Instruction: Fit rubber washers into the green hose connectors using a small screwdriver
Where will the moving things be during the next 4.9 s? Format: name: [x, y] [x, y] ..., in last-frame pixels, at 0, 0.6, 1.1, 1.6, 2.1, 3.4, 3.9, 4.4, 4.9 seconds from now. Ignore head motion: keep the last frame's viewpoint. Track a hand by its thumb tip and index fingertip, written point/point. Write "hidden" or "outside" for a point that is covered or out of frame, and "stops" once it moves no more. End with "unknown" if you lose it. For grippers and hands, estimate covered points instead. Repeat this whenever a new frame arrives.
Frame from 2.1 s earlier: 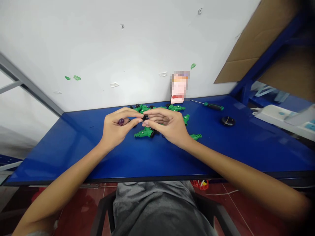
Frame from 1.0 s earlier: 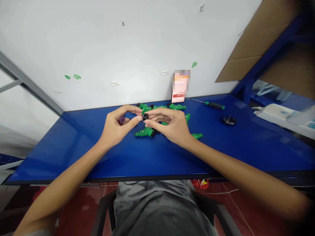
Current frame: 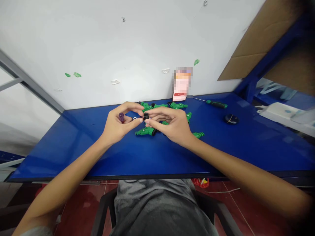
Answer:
small purple and red screwdriver: [122, 117] [123, 119] [125, 122] [118, 110] [120, 112] [126, 106] [129, 107] [132, 109] [139, 104]
small black valve piece with washer: [146, 116] [146, 116] [146, 117] [149, 111] [147, 115] [152, 110] [153, 110] [146, 120] [147, 121]
left hand: [146, 117]/[143, 113] [145, 116]/[142, 119] [143, 119]/[140, 119] [113, 95]/[121, 111] [116, 95]/[122, 111] [128, 108]/[125, 105] [129, 105]/[128, 107] [138, 109]/[132, 109] [148, 104]/[142, 105]
right hand: [144, 123]/[144, 115] [144, 123]/[144, 115] [145, 123]/[143, 116] [148, 114]/[147, 110] [146, 118]/[144, 115] [151, 113]/[149, 108] [151, 114]/[150, 108] [146, 125]/[145, 119] [147, 124]/[146, 120]

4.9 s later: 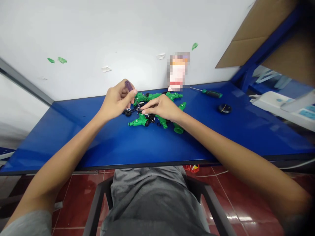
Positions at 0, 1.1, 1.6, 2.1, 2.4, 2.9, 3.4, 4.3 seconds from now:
small purple and red screwdriver: [131, 92] [135, 93] [139, 91] [136, 92] [136, 95] [139, 98] [138, 103] [138, 100]
green Y-shaped hose connector: [140, 121] [140, 121] [140, 121] [140, 121] [140, 121] [140, 121] [135, 121] [133, 119]
left hand: [140, 92]/[134, 93] [145, 96]/[140, 96] [151, 95]/[150, 93] [145, 94]/[147, 93] [144, 94]/[147, 89] [148, 96]/[151, 91] [148, 98]/[149, 95] [148, 93]/[151, 91]
right hand: [141, 113]/[140, 110] [142, 115]/[142, 114] [141, 114]/[142, 114] [141, 114]/[141, 114] [140, 119]/[139, 111] [139, 118]/[140, 118] stops

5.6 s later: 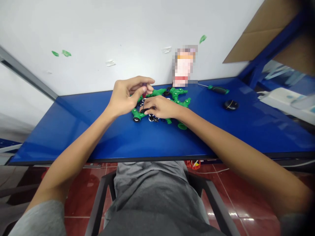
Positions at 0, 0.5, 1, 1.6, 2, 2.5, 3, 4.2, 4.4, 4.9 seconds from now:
green Y-shaped hose connector: [138, 115] [137, 115] [137, 116] [137, 116] [137, 116] [137, 115] [137, 116] [144, 95] [146, 95] [147, 93]
small black valve piece with washer: [143, 111] [142, 111] [142, 112] [142, 112] [142, 112] [142, 112] hidden [152, 90] [154, 90] [154, 85]
left hand: [151, 87]/[155, 84] [152, 84]/[152, 84] [151, 88]/[151, 87] [150, 86]/[152, 90] [151, 87]/[152, 84] [153, 89]/[152, 86] [154, 92]/[156, 89] [145, 85]/[147, 94] [146, 86]/[150, 91] [146, 83]/[151, 91]
right hand: [144, 114]/[140, 114] [142, 115]/[139, 114] [143, 116]/[139, 116] [143, 115]/[139, 115] [143, 116]/[139, 116] [143, 115]/[139, 116] [143, 115]/[139, 115] [150, 93]/[151, 88] [152, 93]/[155, 88] [154, 88]/[152, 81]

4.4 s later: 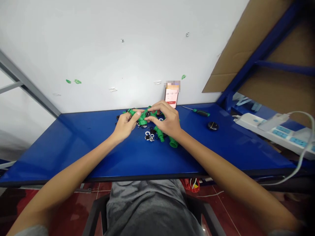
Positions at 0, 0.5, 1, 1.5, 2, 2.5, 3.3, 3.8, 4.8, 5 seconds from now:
small purple and red screwdriver: hidden hidden hidden hidden hidden hidden [128, 118] hidden hidden [138, 130]
green Y-shaped hose connector: [141, 117] [142, 115] [142, 116] [139, 119] [138, 123] [139, 118] [141, 123] [142, 114] [149, 114] [149, 114]
left hand: [141, 111]/[145, 113] [141, 109]/[146, 114] [140, 109]/[145, 115] [140, 109]/[140, 120] [142, 113]/[142, 121] [140, 108]/[140, 117] [143, 120]/[139, 125] [141, 112]/[139, 119] [151, 141]/[152, 139] [149, 137]/[149, 135]
right hand: [146, 116]/[149, 112] [147, 113]/[146, 108] [150, 114]/[142, 108] [149, 117]/[140, 115] [144, 124]/[145, 121] [144, 118]/[148, 113] [142, 124]/[142, 115] [144, 116]/[144, 104] [148, 114]/[149, 108] [149, 113]/[149, 108]

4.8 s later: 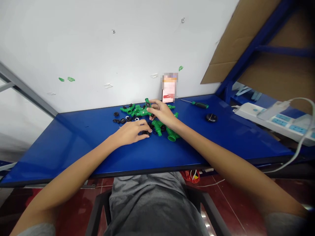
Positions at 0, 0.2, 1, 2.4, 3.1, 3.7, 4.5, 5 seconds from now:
small purple and red screwdriver: hidden [135, 126] [120, 112] [117, 113] [117, 114] [123, 115] [125, 115] [128, 116]
small black valve piece with washer: [148, 105] [148, 105] [144, 109] [142, 114] [143, 116] [147, 112] [153, 105] [150, 106]
small black valve piece with washer: [146, 132] [146, 130] [135, 116] [135, 117] [134, 117] [139, 116] [139, 115] [143, 112]
left hand: [149, 136]/[151, 134] [147, 132]/[147, 130] [136, 119]/[132, 116] [134, 119]/[133, 118] [133, 118]/[133, 118] [139, 118]/[136, 117] [135, 114]/[137, 115] [143, 115]/[142, 112]
right hand: [146, 109]/[147, 103] [146, 108]/[147, 103] [139, 113]/[143, 104] [142, 117]/[144, 102] [143, 118]/[144, 105] [139, 120]/[145, 104] [141, 111]/[149, 104] [142, 109]/[149, 108]

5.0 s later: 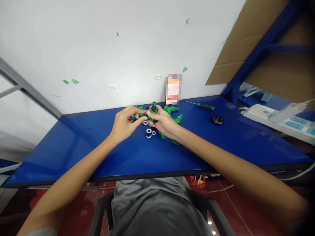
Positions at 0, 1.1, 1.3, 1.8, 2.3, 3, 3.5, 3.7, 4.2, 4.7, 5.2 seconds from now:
small purple and red screwdriver: [131, 119] [131, 118] [131, 118] [119, 102] [124, 104] [125, 105] [126, 106] [131, 111] [130, 110] [133, 111] [133, 111]
small black valve piece with washer: [146, 114] [145, 115] [144, 115] [146, 114] [144, 117] [143, 118] [143, 120] [143, 120] [146, 115] stops
left hand: [146, 117]/[145, 115] [146, 119]/[143, 117] [145, 120]/[143, 116] [120, 93]/[121, 94] [125, 99]/[125, 102] [126, 101]/[126, 103] [127, 103]/[129, 103] [134, 109]/[137, 102] [134, 112]/[136, 111] [133, 113]/[137, 113] [132, 113]/[135, 114]
right hand: [145, 111]/[152, 110] [145, 113]/[151, 111] [144, 114]/[151, 112] [146, 113]/[152, 112] [143, 115]/[149, 115] [142, 116]/[147, 115] [142, 116]/[148, 114] [141, 118]/[150, 114] [144, 114]/[154, 111] [146, 110]/[155, 108] [146, 117]/[154, 109]

